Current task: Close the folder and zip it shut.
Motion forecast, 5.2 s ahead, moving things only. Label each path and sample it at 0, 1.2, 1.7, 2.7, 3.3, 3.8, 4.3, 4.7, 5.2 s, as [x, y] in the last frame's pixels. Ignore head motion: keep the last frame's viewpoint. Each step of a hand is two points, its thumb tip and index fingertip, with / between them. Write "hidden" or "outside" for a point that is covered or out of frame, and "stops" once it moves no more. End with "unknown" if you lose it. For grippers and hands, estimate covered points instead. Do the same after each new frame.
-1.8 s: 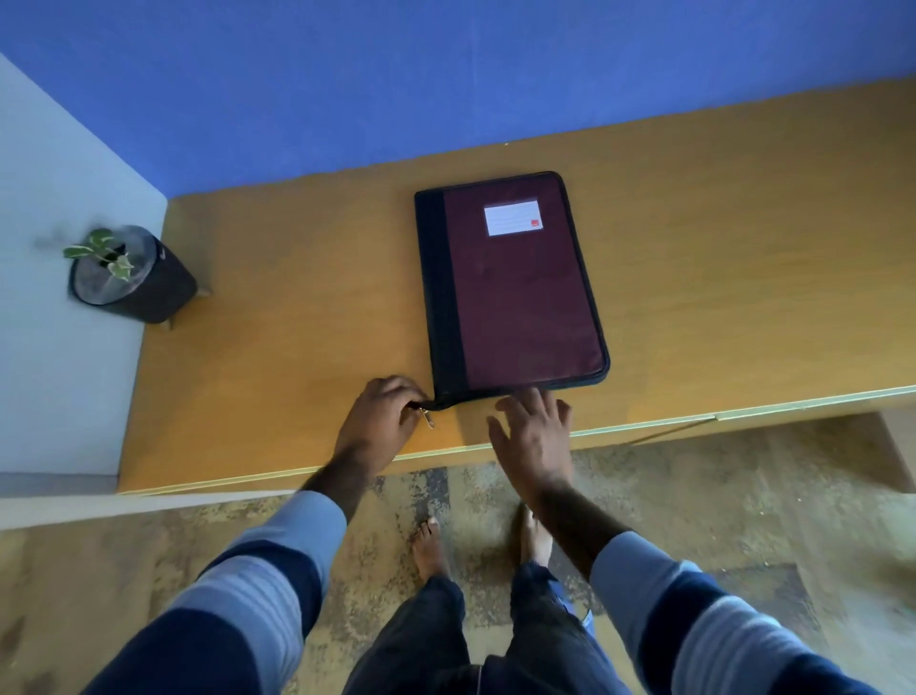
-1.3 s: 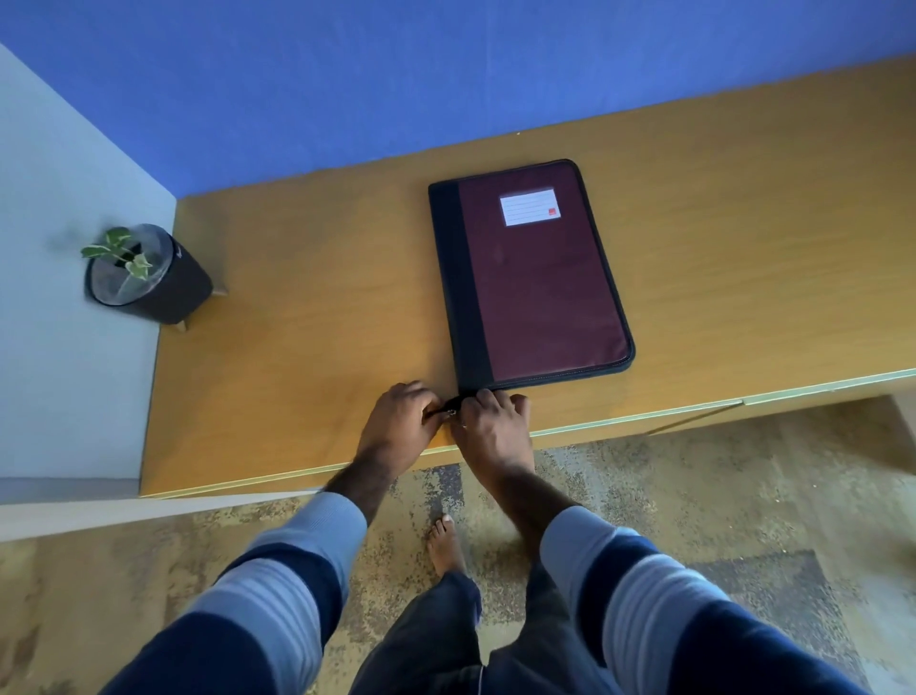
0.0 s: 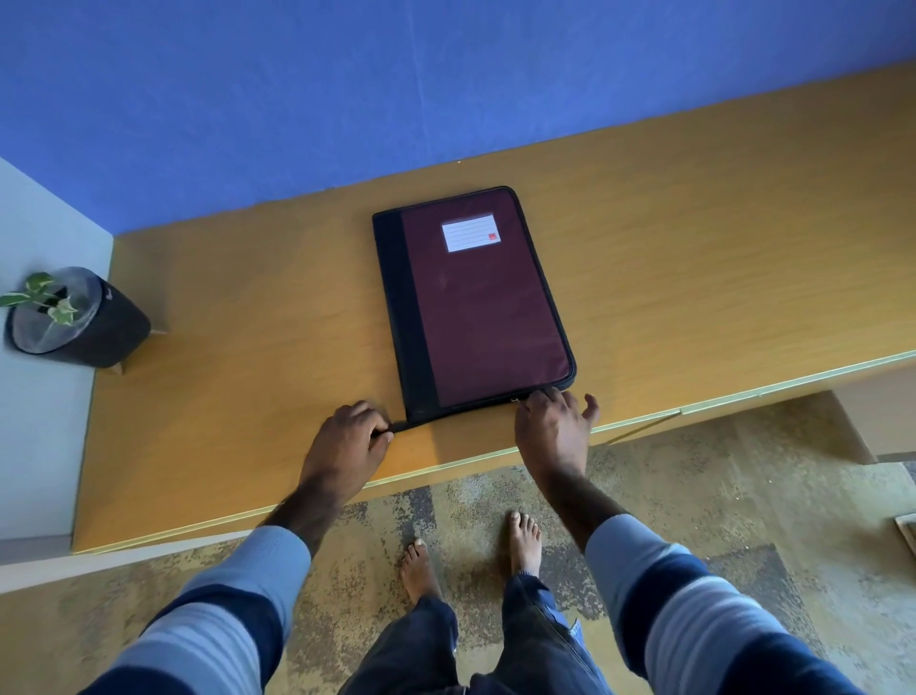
left hand: [389, 436]/[383, 438] [561, 386]/[537, 331] [563, 381]/[549, 329] [565, 372]/[557, 327] [559, 382]/[554, 338] [559, 388]/[552, 343] [555, 399]/[551, 351] [554, 404]/[551, 355] [536, 355]/[527, 327]
right hand: [533, 409]/[534, 419] [585, 387]/[583, 390] [589, 387]/[589, 390] [591, 363]/[591, 368] [574, 311]/[580, 317] [559, 268]/[564, 271] [555, 231]/[556, 233] [555, 213]/[550, 214] [542, 234]/[543, 243]

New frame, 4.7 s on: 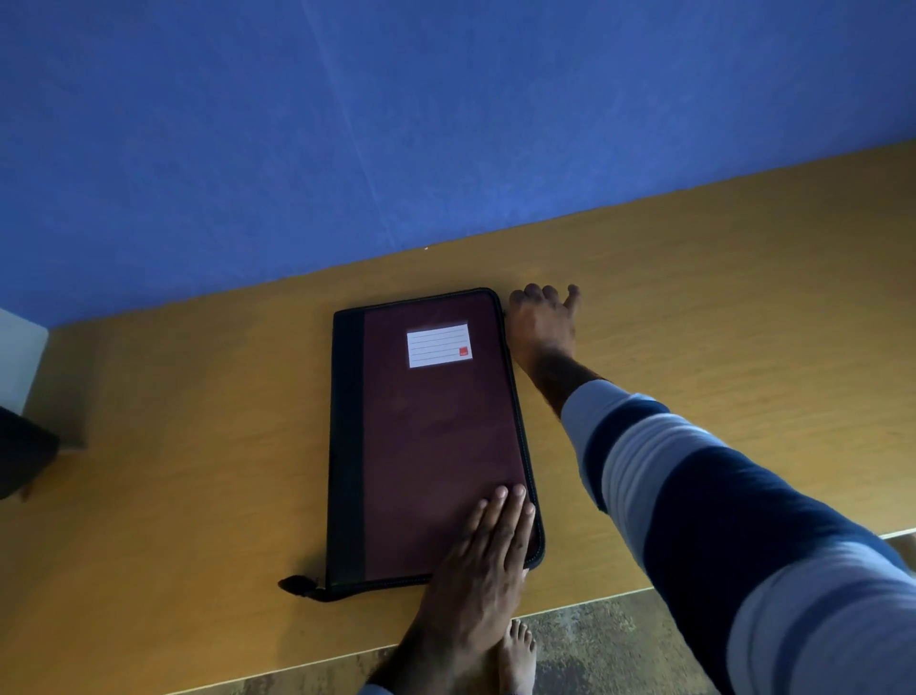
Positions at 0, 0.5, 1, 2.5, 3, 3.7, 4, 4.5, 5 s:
left hand: [518, 571]/[516, 505] [490, 517]/[485, 468] [499, 312]/[488, 288] [479, 277]/[467, 280] [441, 284]/[422, 286] [341, 303]/[341, 301] [332, 308]/[337, 308] [346, 343]/[331, 329] [354, 437]/[316, 411]
right hand: [528, 317]/[523, 316] [510, 345]/[513, 351] [493, 345]/[497, 355] [487, 301]/[492, 310] [499, 302]/[495, 297] [493, 301]/[500, 298] [496, 299]/[506, 289] [479, 314]/[504, 277] [482, 418]/[524, 402]

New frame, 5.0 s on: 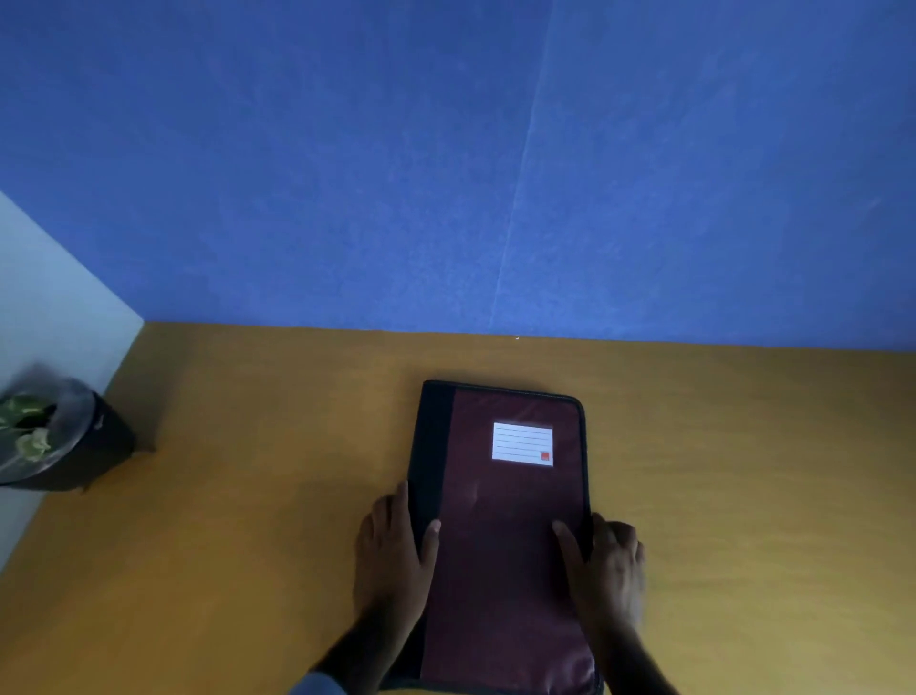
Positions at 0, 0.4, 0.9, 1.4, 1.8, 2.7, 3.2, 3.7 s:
maroon zip folder with black spine: [497, 530] [495, 531] [499, 529] [504, 486] [504, 457] [500, 450] stops
left hand: [435, 518]/[399, 479] [433, 521]/[393, 475] [435, 523]/[409, 474] [440, 487]/[410, 441] [444, 458]/[417, 416] [463, 470]/[442, 424] [462, 470]/[427, 425] [461, 463]/[423, 416]
right hand: [557, 529]/[593, 519] [539, 536]/[603, 503] [551, 515]/[591, 492] [557, 469]/[585, 432] [555, 444]/[585, 404] [512, 468]/[546, 425] [517, 466]/[557, 427] [526, 469]/[562, 426]

